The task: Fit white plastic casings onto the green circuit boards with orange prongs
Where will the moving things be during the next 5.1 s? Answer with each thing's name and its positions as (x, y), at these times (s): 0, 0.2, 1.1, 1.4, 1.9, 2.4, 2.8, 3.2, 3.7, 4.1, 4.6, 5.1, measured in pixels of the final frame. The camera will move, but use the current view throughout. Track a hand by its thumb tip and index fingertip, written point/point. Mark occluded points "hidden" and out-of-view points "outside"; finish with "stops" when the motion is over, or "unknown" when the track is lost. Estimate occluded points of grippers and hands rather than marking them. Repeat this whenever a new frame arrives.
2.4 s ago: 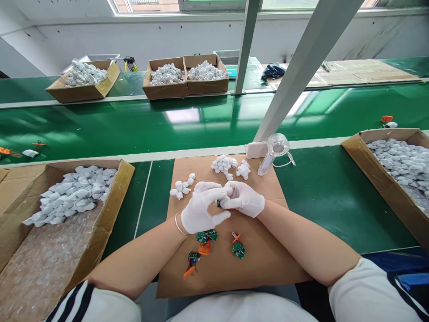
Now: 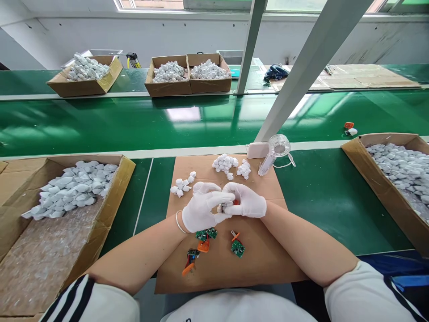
green circuit board with orange prongs: (226, 206) (224, 208) (232, 207) (229, 208) (230, 212) (226, 204) (223, 211) (228, 204) (231, 208) (232, 215) stops
left hand: (229, 210)/(232, 201) (226, 212)/(230, 204) (229, 211)/(231, 209) (227, 207)/(226, 202) (232, 219)/(229, 206) (221, 205)/(231, 195) (224, 204)/(229, 204) (222, 205)/(231, 193) (224, 203)/(230, 196) (228, 216)/(229, 207) (232, 217)/(226, 210) (231, 223)/(226, 215)
right hand: (226, 213)/(223, 199) (225, 217)/(215, 196) (223, 222)/(227, 215) (229, 209)/(222, 205) (232, 215)/(232, 201) (229, 207)/(237, 195) (227, 210)/(236, 199) (229, 203)/(237, 197) (228, 203)/(227, 195) (229, 217)/(225, 210) (230, 222)/(225, 214) (230, 217)/(223, 217)

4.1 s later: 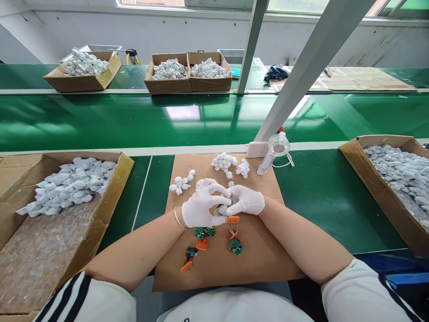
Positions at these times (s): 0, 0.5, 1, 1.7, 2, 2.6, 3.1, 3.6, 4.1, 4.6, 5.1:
green circuit board with orange prongs: (231, 214) (232, 209) (233, 213) (231, 207) (231, 207) (231, 205) (226, 217) (227, 218) (225, 210) (222, 213) (225, 211)
left hand: (227, 214)/(228, 206) (231, 215)/(225, 208) (229, 221)/(225, 213) (228, 210)/(230, 209) (228, 210)/(229, 210) (227, 208)/(230, 206) (225, 211)/(230, 202) (232, 217)/(229, 204) (223, 214)/(230, 197) (227, 210)/(230, 203) (227, 208)/(230, 193)
right hand: (228, 216)/(223, 208) (229, 220)/(224, 212) (229, 215)/(222, 215) (224, 221)/(222, 215) (221, 224)/(220, 215) (221, 217)/(222, 214) (233, 209)/(226, 202) (232, 218)/(227, 203) (232, 212)/(230, 203) (228, 210)/(229, 199) (225, 205)/(224, 197)

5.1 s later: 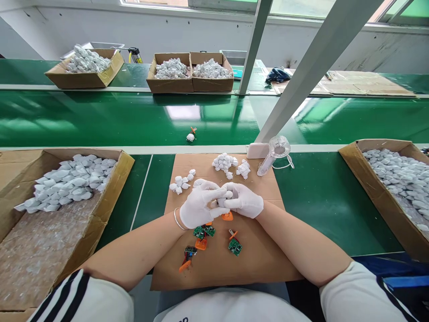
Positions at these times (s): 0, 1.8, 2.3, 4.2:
green circuit board with orange prongs: (227, 210) (197, 143) stops
white plastic casing: (223, 202) (187, 144) stops
green circuit board with orange prongs: (200, 233) (200, 233) (200, 233) (218, 187)
left hand: (227, 208)/(230, 193) (198, 173)/(192, 169) (200, 179)/(203, 175) (219, 186)/(222, 179)
right hand: (225, 205)/(224, 197) (223, 189)/(222, 187) (224, 191)/(225, 185) unknown

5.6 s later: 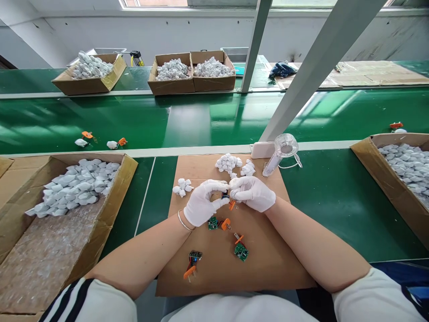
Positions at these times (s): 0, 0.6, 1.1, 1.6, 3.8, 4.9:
green circuit board with orange prongs: (227, 195) (227, 205) (226, 204) (228, 204) (229, 206) (232, 206)
white plastic casing: hidden (222, 204) (224, 200) (228, 199) (225, 204) (227, 213)
left hand: (229, 201)/(228, 190) (234, 213)/(232, 198) (234, 209)/(234, 196) (232, 209)/(231, 194) (232, 209)/(233, 193) (233, 213)/(236, 212)
right hand: (234, 197)/(233, 192) (232, 207)/(232, 195) (228, 207)/(231, 193) (232, 207)/(231, 193) (232, 207)/(226, 195) (225, 226)/(224, 214)

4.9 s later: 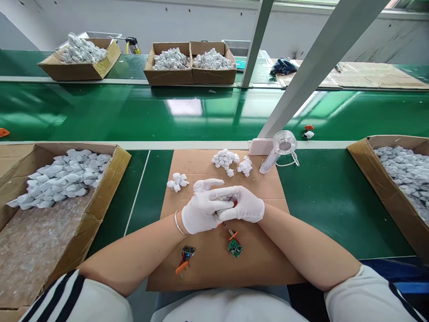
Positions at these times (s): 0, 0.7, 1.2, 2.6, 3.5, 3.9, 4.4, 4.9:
green circuit board with orange prongs: (227, 202) (222, 204) (221, 201) (224, 214) (230, 206) stops
white plastic casing: (222, 209) (222, 206) (223, 197) (221, 201) (223, 210) (224, 205) (221, 209) (223, 208)
left hand: (228, 210)/(231, 209) (231, 205)/(225, 199) (228, 200)/(227, 189) (231, 204)/(231, 190) (234, 216)/(229, 210) (230, 207)/(233, 206) (231, 209)/(229, 207) (230, 206)/(231, 203)
right hand: (219, 222)/(218, 210) (220, 208)/(218, 208) (222, 201)/(221, 197) (224, 201)/(225, 206) (220, 221)/(224, 217) (216, 214)/(216, 210) (221, 214)/(218, 210) (218, 213)/(210, 205)

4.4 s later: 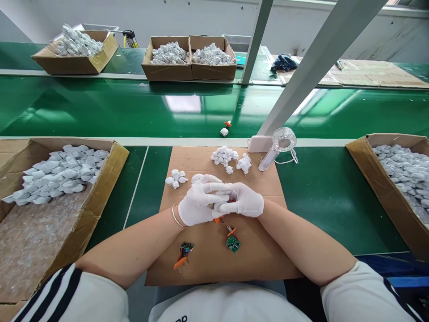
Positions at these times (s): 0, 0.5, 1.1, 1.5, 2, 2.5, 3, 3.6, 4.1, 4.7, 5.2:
green circuit board with orange prongs: (229, 202) (230, 202) (221, 205) (225, 205) (222, 213) (224, 198) (221, 202) (219, 202) (218, 206) stops
white plastic casing: (219, 206) (221, 205) (219, 195) (220, 201) (222, 201) (220, 195) (219, 193) (221, 195) (220, 200) (224, 200) (220, 197)
left hand: (229, 206)/(227, 204) (229, 202)/(229, 200) (226, 202)/(226, 186) (229, 209)/(230, 191) (227, 202)/(224, 203) (226, 202)/(225, 183) (224, 197)/(220, 180) (228, 205)/(226, 182) (227, 205)/(225, 196) (229, 205)/(226, 196) (230, 212)/(229, 189)
right hand: (219, 210)/(216, 206) (217, 209)/(209, 201) (225, 198)/(225, 195) (227, 206)/(227, 201) (227, 204)/(228, 197) (228, 201)/(231, 197) (224, 193)/(213, 186) (223, 196)/(223, 200) (219, 208)/(222, 203) (219, 209)/(229, 208) (223, 203)/(223, 202)

